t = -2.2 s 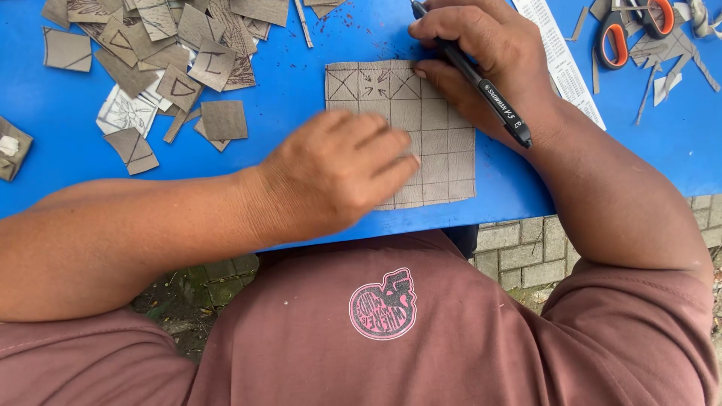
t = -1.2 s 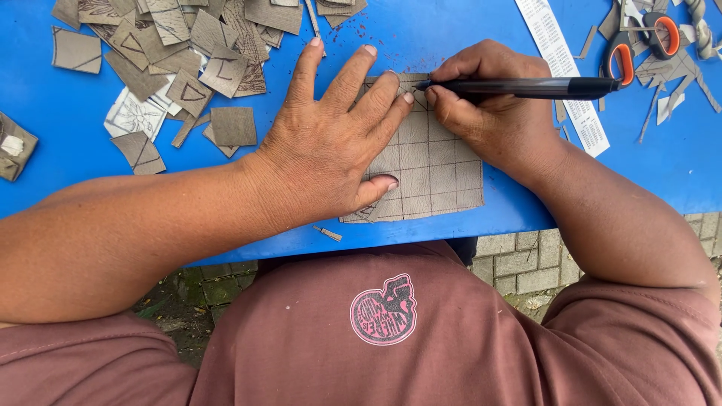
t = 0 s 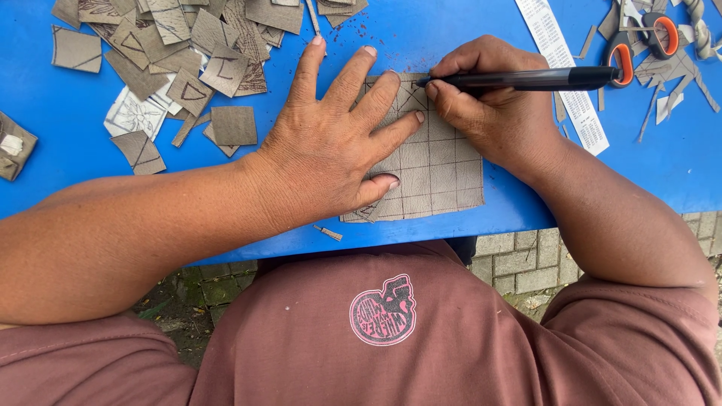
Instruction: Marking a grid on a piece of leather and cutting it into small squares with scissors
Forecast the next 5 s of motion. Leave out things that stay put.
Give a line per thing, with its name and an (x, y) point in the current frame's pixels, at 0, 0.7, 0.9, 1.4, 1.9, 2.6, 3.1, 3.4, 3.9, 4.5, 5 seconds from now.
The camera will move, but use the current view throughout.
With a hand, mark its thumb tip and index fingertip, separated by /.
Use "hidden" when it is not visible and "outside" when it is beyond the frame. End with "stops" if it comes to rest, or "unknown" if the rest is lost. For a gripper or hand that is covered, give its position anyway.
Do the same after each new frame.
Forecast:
large grey leather sheet with drawn grid: (410, 145) (410, 145) (410, 145) (410, 145) (410, 145) (410, 145) (412, 138) (379, 84) (358, 88) stops
black ballpoint pen: (519, 79) (519, 79) (519, 78) (520, 79) (520, 79) (522, 82) (541, 80) (549, 79) (551, 82) (529, 75) (519, 75)
small grey leather square with arrow marks: (364, 208) (364, 208) (364, 208) (364, 208) (364, 208) (364, 208) (327, 148) (301, 107) (284, 68) (311, 25) (311, 26)
left hand: (390, 186)/(418, 115) (389, 187)/(419, 116) (390, 187)/(419, 116) (389, 187)/(418, 117) (390, 186)/(397, 107) (390, 188)/(398, 106) (381, 173)/(411, 112) (395, 220)/(425, 145) (386, 214)/(415, 126) (389, 231)/(417, 137) (388, 232)/(418, 137)
right hand: (433, 82)/(439, 74) (431, 87)/(437, 80) (430, 86)/(437, 79) (432, 89)/(438, 82) (429, 93)/(436, 88) (433, 102)/(436, 98) (464, 56)/(472, 39) (473, 47)/(485, 36) (457, 67)/(468, 58) (437, 79)/(441, 74) (432, 77)/(437, 73)

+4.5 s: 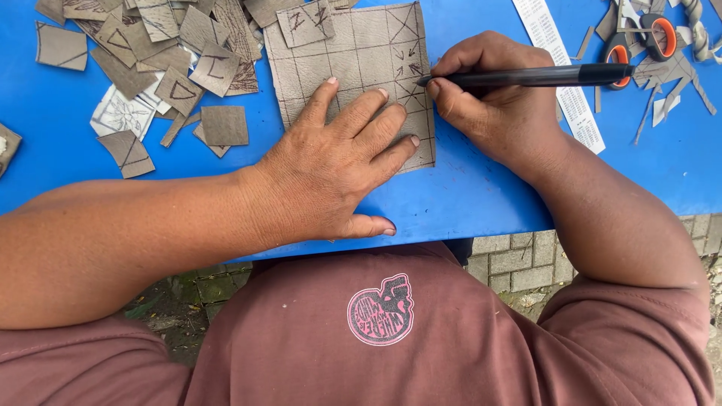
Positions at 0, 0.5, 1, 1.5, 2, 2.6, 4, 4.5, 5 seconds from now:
large grey leather sheet with drawn grid: (352, 92) (353, 92) (353, 92) (353, 92) (353, 92) (353, 92) (364, 115) (387, 117) (420, 99)
black ballpoint pen: (527, 77) (517, 76) (523, 73) (526, 72) (526, 73) (526, 76) (497, 92) (500, 91) (561, 87)
left hand: (385, 233)/(413, 139) (384, 234)/(414, 138) (385, 233)/(414, 138) (385, 232)/(413, 137) (384, 232)/(414, 137) (384, 231)/(413, 137) (358, 50)/(357, 10) (334, 50)/(340, 62) (371, 81)/outside
right hand: (434, 80)/(438, 75) (429, 78)/(434, 73) (430, 81)/(437, 82) (431, 86)/(436, 83) (432, 92)/(437, 92) (435, 101)/(438, 102) (423, 102)/(440, 46) (462, 87)/(449, 53) (509, 66)/(507, 58)

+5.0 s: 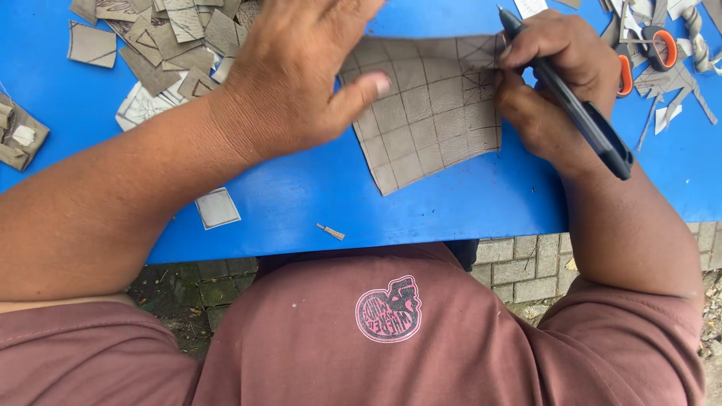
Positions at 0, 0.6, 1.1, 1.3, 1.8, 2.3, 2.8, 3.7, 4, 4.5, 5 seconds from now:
large grey leather sheet with drawn grid: (429, 104) (436, 100) (436, 105) (434, 104) (436, 106) (437, 107) (437, 110) (415, 134) (410, 133) stops
black ballpoint pen: (564, 94) (628, 42) (627, 41) (630, 39) (634, 40) (633, 39) (633, 46) (493, 116) (581, 100) (534, 81) (529, 73)
left hand: (383, 85)/outside (373, 44)/(355, 69) (363, 33)/(348, 67) (357, 30)/(351, 60) (351, 28)/(342, 66) (338, 49)/(336, 71) (333, 51)/(331, 73) (388, 228)/(422, 153) (383, 227)/(407, 147) (396, 228)/(420, 138) (399, 225)/(427, 130)
right hand: (514, 74)/(513, 66) (515, 60)/(546, 19) (517, 55)/(548, 18) (521, 53)/(548, 19) (525, 51)/(552, 17) (525, 50)/(554, 14) (521, 54)/(551, 19) (438, 128)/(449, 88) (514, 62)/(503, 35) (457, 64)/(471, 58) (454, 59)/(471, 52)

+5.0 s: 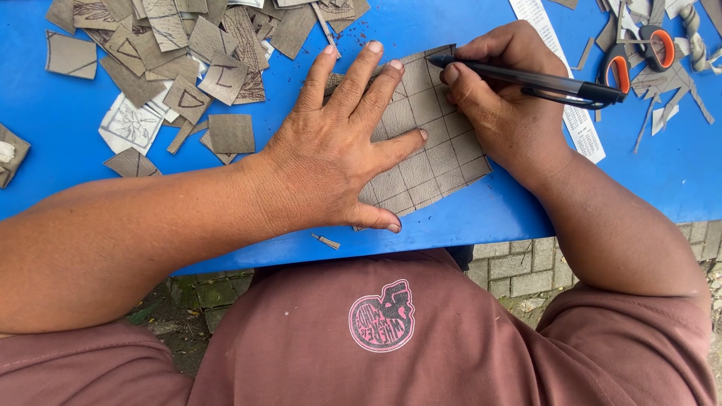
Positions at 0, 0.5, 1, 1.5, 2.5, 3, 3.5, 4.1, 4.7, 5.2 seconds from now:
large grey leather sheet with drawn grid: (403, 135) (403, 135) (403, 135) (403, 135) (403, 135) (403, 135) (403, 135) (403, 135) (403, 136) (412, 77)
black ballpoint pen: (527, 78) (522, 81) (525, 81) (527, 77) (526, 80) (523, 80) (537, 81) (537, 80) (542, 86) (585, 84)
left hand: (395, 232)/(423, 136) (394, 232)/(422, 136) (394, 230)/(423, 136) (393, 229)/(423, 136) (393, 229)/(422, 136) (390, 227)/(421, 136) (391, 227)/(423, 136) (390, 225)/(422, 136) (385, 225)/(422, 138) (369, 106)/(356, 129)
right hand: (450, 64)/(467, 56) (448, 67)/(460, 64) (446, 72)/(460, 69) (446, 68)/(460, 65) (447, 74)/(461, 72) (447, 77)/(457, 73) (453, 79)/(467, 78) (453, 80)/(468, 78) (479, 50)/(478, 33) (512, 81)/(512, 49)

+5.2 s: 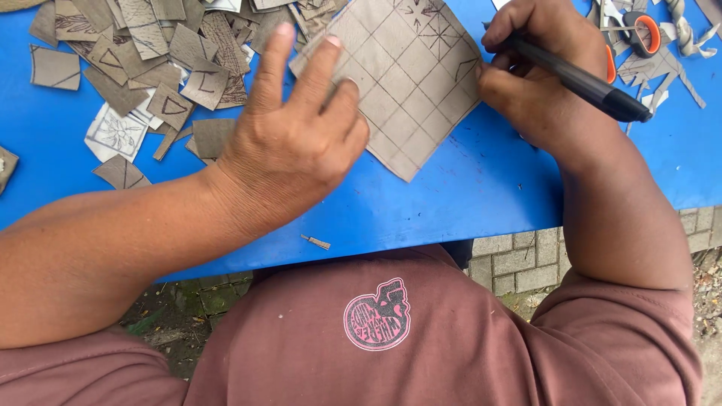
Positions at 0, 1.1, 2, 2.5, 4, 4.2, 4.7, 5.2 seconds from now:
large grey leather sheet with drawn grid: (395, 74) (413, 51) (417, 75) (424, 76) stops
black ballpoint pen: (567, 73) (516, 123) (473, 101) (481, 117) (483, 113) (480, 113) (472, 116) (486, 105)
left hand: (349, 104)/(339, 128) (374, 144)/(346, 95) (358, 126)/(372, 57) (354, 127)/(367, 83) (342, 106)/(369, 77) stops
right hand: (495, 74)/(492, 41) (429, 101)/(436, 90) (400, 98)/(406, 87) (400, 122)/(409, 117) (407, 109)/(418, 99) (404, 108)/(413, 101) (398, 114)/(403, 106) (407, 102)/(416, 103)

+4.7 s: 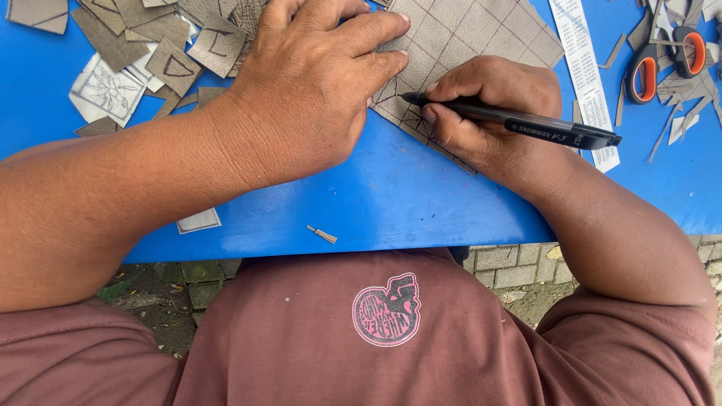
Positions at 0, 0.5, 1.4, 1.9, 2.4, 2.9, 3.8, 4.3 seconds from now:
black ballpoint pen: (510, 118) (528, 108) (525, 114) (510, 116) (521, 114) (522, 116) (567, 91) (522, 119)
left hand: (368, 90)/(400, 62) (368, 86)/(404, 60) (368, 85)/(405, 58) (370, 85)/(402, 58) (371, 84)/(402, 58) (371, 84)/(403, 57) (372, 160)/(376, 113) (376, 208)/(386, 115)
right hand: (428, 105)/(434, 98) (439, 94)/(449, 96) (436, 102)/(447, 98) (423, 105)/(432, 101) (428, 110)/(436, 107) (429, 111)/(437, 111) (469, 92)/(478, 80) (435, 106)/(445, 96)

